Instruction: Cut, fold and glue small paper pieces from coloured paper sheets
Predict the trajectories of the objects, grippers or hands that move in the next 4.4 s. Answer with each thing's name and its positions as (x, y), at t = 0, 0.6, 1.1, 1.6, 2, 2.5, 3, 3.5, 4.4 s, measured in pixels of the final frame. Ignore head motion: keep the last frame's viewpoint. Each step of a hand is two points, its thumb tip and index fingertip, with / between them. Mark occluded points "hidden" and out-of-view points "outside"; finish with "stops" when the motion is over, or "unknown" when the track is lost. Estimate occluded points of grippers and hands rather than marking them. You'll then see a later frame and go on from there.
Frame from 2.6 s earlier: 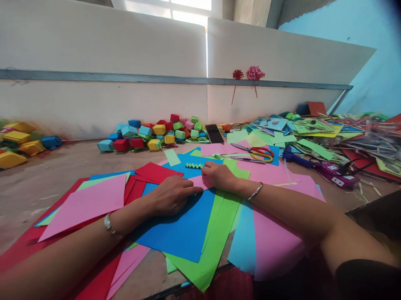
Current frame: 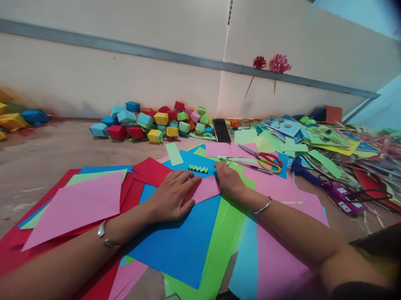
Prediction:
small pink paper square: (206, 189) (198, 191) (197, 182) (197, 199) stops
left hand: (195, 198)/(201, 179) (196, 192)/(198, 180) (179, 198)/(188, 198) (201, 226)/(201, 211) (187, 225)/(195, 210) (182, 202)/(188, 201) (184, 194)/(183, 202) (182, 193)/(181, 200) (187, 196)/(188, 193)
right hand: (221, 171)/(215, 170) (204, 183)/(207, 186) (215, 180)/(214, 189) (206, 209)/(200, 214) (210, 212)/(206, 215) (211, 200)/(213, 207) (210, 196)/(215, 203) (210, 196)/(214, 202) (209, 196)/(219, 195)

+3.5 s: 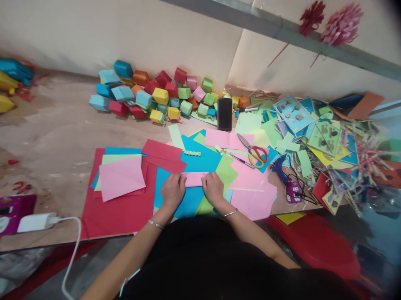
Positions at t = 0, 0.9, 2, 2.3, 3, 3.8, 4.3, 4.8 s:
left hand: (183, 176)/(183, 179) (187, 178)/(188, 174) (191, 180)/(194, 176) (190, 180)/(194, 177) (192, 182)/(195, 176) (176, 194)/(185, 188) (183, 186)/(181, 175) (177, 187)/(183, 185)
right hand: (203, 177)/(205, 180) (202, 177)/(210, 176) (194, 180)/(208, 175) (201, 180)/(211, 177) (205, 180)/(213, 179) (206, 180)/(213, 180) (206, 181)/(212, 169) (207, 185)/(206, 187)

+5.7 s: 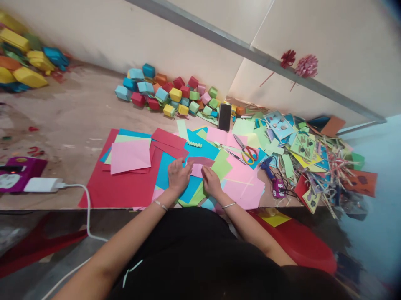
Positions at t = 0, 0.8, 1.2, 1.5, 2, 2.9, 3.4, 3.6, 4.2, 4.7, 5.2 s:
left hand: (191, 167)/(193, 165) (197, 171)/(198, 166) (195, 172)/(197, 175) (196, 173)/(196, 176) (196, 172)/(195, 175) (196, 173)/(198, 173) (197, 174)/(199, 175) (197, 175)/(199, 174) (200, 179)/(202, 172) (189, 181)/(194, 176) (200, 180)/(203, 175)
right hand: (204, 177)/(200, 167) (206, 174)/(203, 174) (201, 174)/(203, 175) (203, 169)/(206, 172) (203, 168)/(205, 170) (201, 167)/(203, 169) (201, 167)/(205, 168) (204, 169)/(209, 168) (208, 170)/(211, 172) (208, 170)/(211, 172) (216, 168)/(212, 160)

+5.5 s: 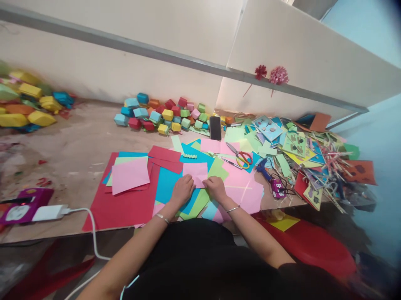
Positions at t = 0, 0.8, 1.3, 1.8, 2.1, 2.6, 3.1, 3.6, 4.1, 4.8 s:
left hand: (195, 184)/(195, 185) (192, 185)/(194, 185) (193, 184)/(194, 186) (194, 184)/(197, 182) (194, 184)/(197, 183) (195, 182)/(195, 183) (192, 184)/(198, 183) (181, 192)/(195, 189) (193, 187)/(200, 183) (194, 184)/(196, 185)
right hand: (207, 183)/(204, 184) (199, 179)/(202, 182) (198, 179)/(202, 181) (198, 178)/(203, 180) (198, 178)/(203, 180) (197, 181)/(203, 180) (205, 180)/(210, 179) (205, 180)/(211, 179) (208, 176)/(209, 172) (203, 185)/(201, 186)

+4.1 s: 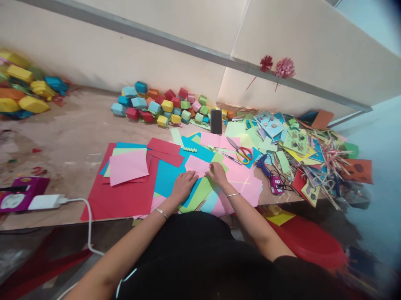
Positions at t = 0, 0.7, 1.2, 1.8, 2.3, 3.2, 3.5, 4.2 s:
right hand: (207, 170)/(209, 166) (202, 178)/(200, 179) (204, 178)/(204, 181) (201, 177)/(206, 179) (202, 174)/(206, 175) stops

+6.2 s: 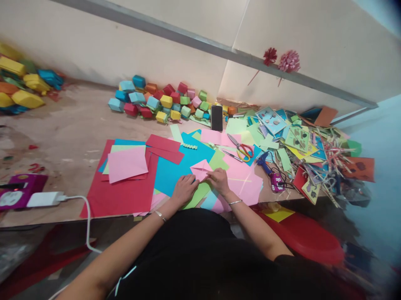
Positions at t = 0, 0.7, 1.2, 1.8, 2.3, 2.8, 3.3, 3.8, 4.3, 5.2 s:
left hand: (197, 185)/(199, 184) (200, 180)/(195, 182) (200, 181)/(197, 184) (199, 179)/(196, 181) (200, 178)/(197, 182) (200, 178)/(198, 180) (200, 180)/(202, 178) (200, 185)/(203, 177) (197, 188)/(202, 179) (196, 185)/(200, 178)

